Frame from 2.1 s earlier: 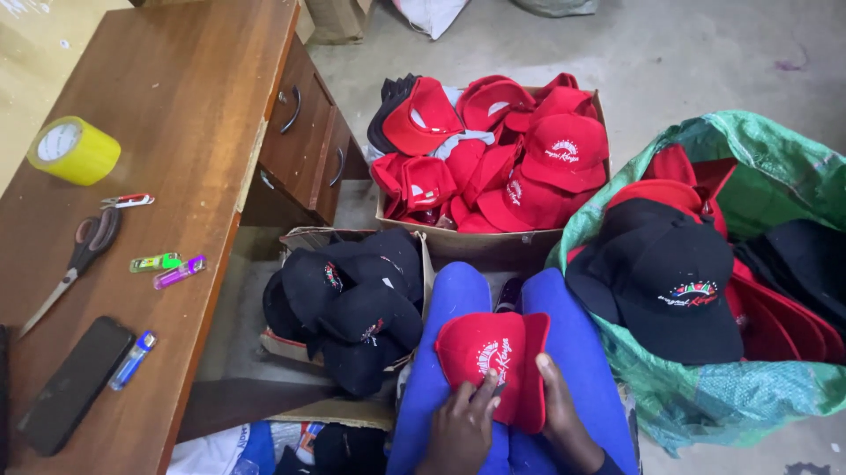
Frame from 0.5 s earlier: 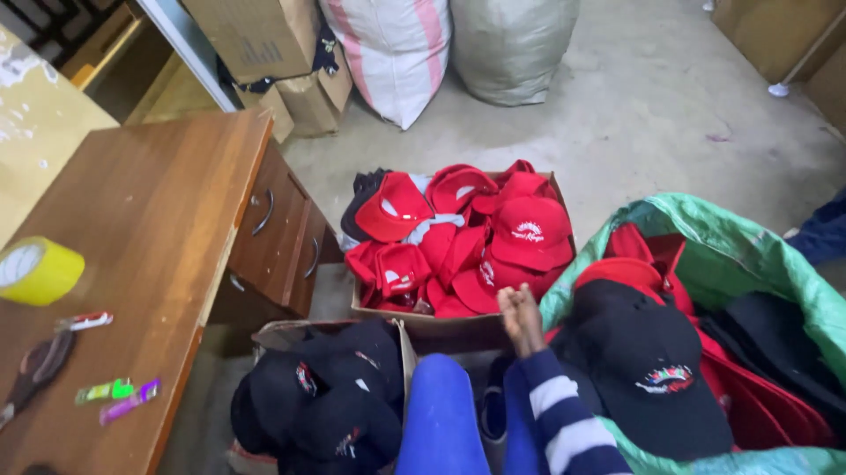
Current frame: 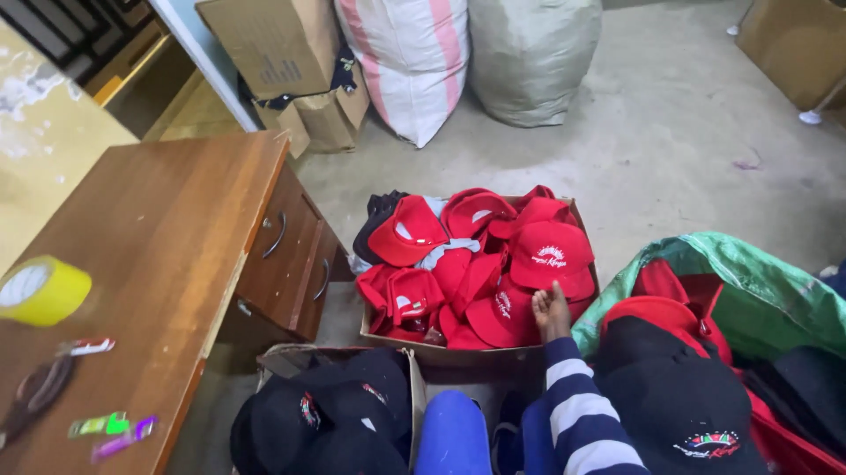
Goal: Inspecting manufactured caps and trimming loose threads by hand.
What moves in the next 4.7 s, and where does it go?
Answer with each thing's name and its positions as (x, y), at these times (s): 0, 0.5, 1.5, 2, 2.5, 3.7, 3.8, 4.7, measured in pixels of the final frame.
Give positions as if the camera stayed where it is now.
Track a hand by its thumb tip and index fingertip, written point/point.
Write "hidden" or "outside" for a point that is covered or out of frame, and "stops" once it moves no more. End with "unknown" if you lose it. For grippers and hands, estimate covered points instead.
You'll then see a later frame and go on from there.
red cap with white logo: (551, 259) (488, 322) outside outside outside outside outside outside
right hand: (556, 280)/(547, 288) (537, 332)/(532, 329) outside outside unknown

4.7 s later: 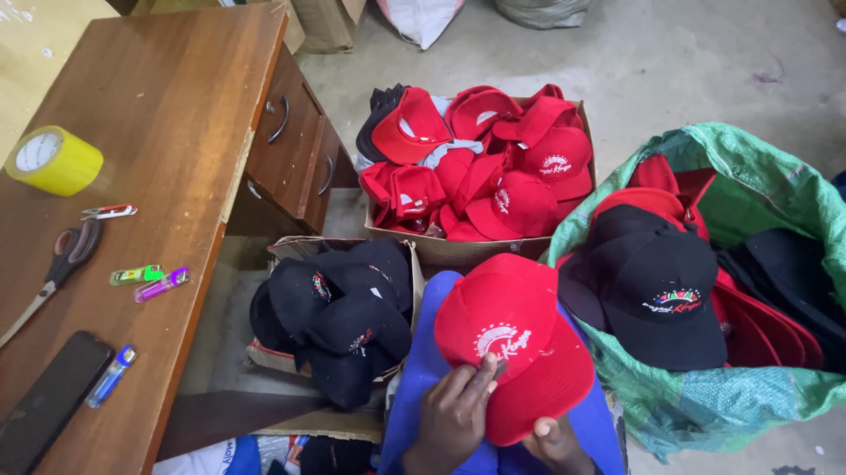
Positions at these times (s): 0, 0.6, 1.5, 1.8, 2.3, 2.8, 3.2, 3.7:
small purple thread snips: (490, 372) (468, 370) (469, 368) (471, 365) (468, 367) (469, 365) (471, 369) (463, 365)
left hand: (488, 385)/(493, 354) (467, 379)/(470, 348) (467, 378)/(474, 346) (469, 379)/(475, 347) (464, 379)/(475, 348) (470, 378)/(475, 347) (467, 380)/(476, 351) (461, 380)/(473, 350)
right hand: (539, 425)/(528, 360) (559, 405)/(534, 363) (553, 398)/(532, 359) (557, 395)/(532, 357) (560, 393)/(534, 357) (552, 400)/(524, 362) (559, 395)/(532, 357) (553, 391)/(528, 355)

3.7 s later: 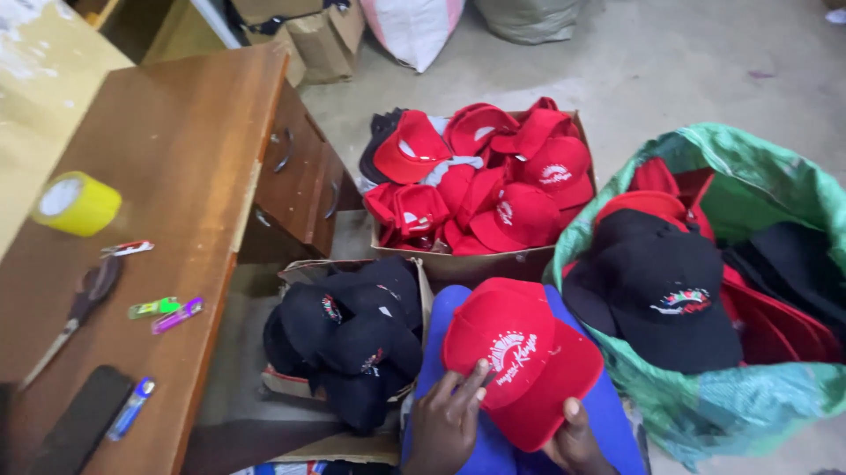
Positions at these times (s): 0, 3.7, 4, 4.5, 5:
left hand: (476, 396)/(486, 366) (489, 393)/(485, 360) (490, 391)/(491, 360) (482, 385)/(484, 355) (487, 383)/(487, 351)

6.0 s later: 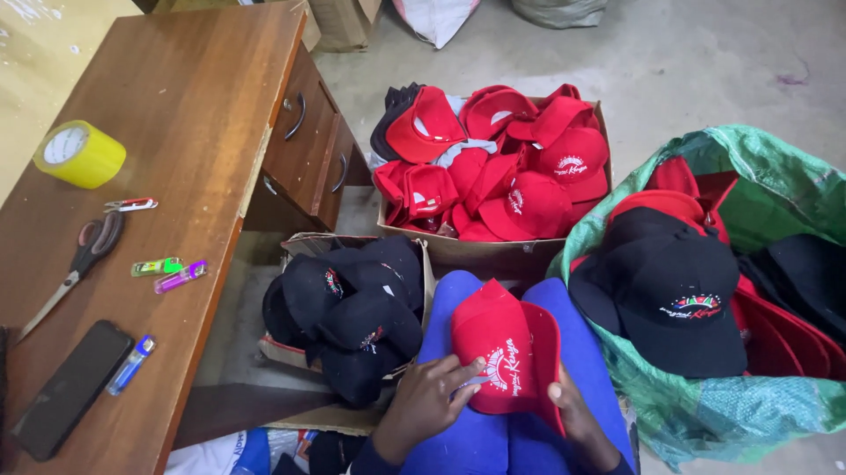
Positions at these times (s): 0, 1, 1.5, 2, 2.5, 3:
small purple thread snips: (471, 381) (472, 375) (474, 373) (472, 372) (449, 351) (428, 331)
left hand: (474, 388)/(479, 366) (476, 383)/(483, 366) (479, 381)/(485, 362) (474, 378)/(486, 360) (514, 456)/(528, 442) (441, 325)/(450, 305)
right hand: (550, 387)/(542, 348) (549, 390)/(531, 349) (545, 394)/(534, 346) (545, 399)/(537, 347) (549, 381)/(533, 351) (543, 440)/(524, 354)

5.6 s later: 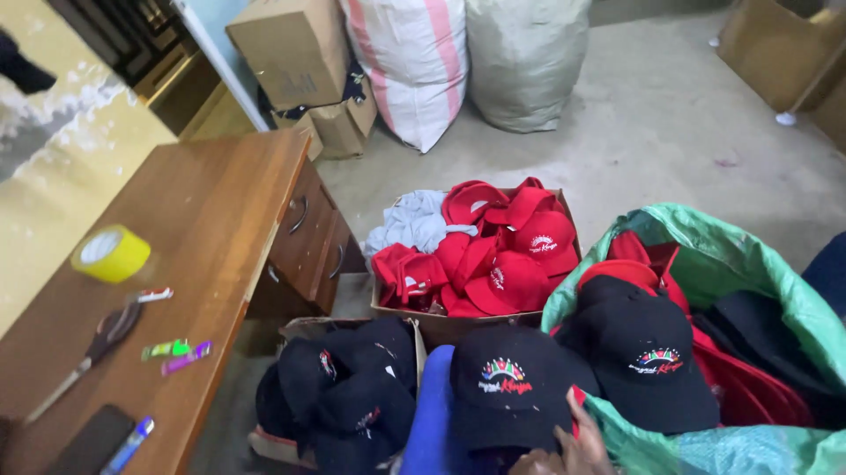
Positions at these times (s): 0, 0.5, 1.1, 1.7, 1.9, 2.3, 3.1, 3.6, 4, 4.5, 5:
small purple thread snips: hidden hidden (410, 381) (426, 394) (419, 406) (406, 431) (426, 398) (358, 344) (320, 314) (373, 321) (408, 339)
stack of black and red caps: (513, 389) (529, 387) (533, 395) (529, 393) (542, 404) (541, 387) (510, 386) (519, 399) (513, 389) (525, 406) (546, 403)
black cap with colourful logo: hidden hidden (471, 341) (467, 362) (501, 368) (447, 369) (476, 433) (524, 383) (521, 384) hidden hidden
black cap with colourful logo: (379, 346) (379, 346) (379, 346) (379, 346) (379, 346) (379, 346) (379, 346) (379, 346) (352, 312) (431, 373) (461, 405)
left hand: (485, 391)/(489, 363) (519, 459)/(517, 422) (430, 370)/(431, 386) (444, 385)/(446, 387) (478, 419)/(476, 400) (414, 436)/(420, 415) (428, 403)/(439, 421) (361, 337)/(360, 336) (337, 313)/(336, 311) (386, 333)/(392, 326) (415, 352)/(421, 343)
right hand: (574, 393)/(538, 392) (587, 387)/(570, 393) (584, 422)/(582, 406) (563, 460)/(553, 440) (570, 452)/(557, 431) (577, 450)/(562, 416) outside/(519, 470) (560, 453)/(540, 432) (546, 426)/(535, 402) (535, 400)/(521, 350) (540, 411)/(510, 411)

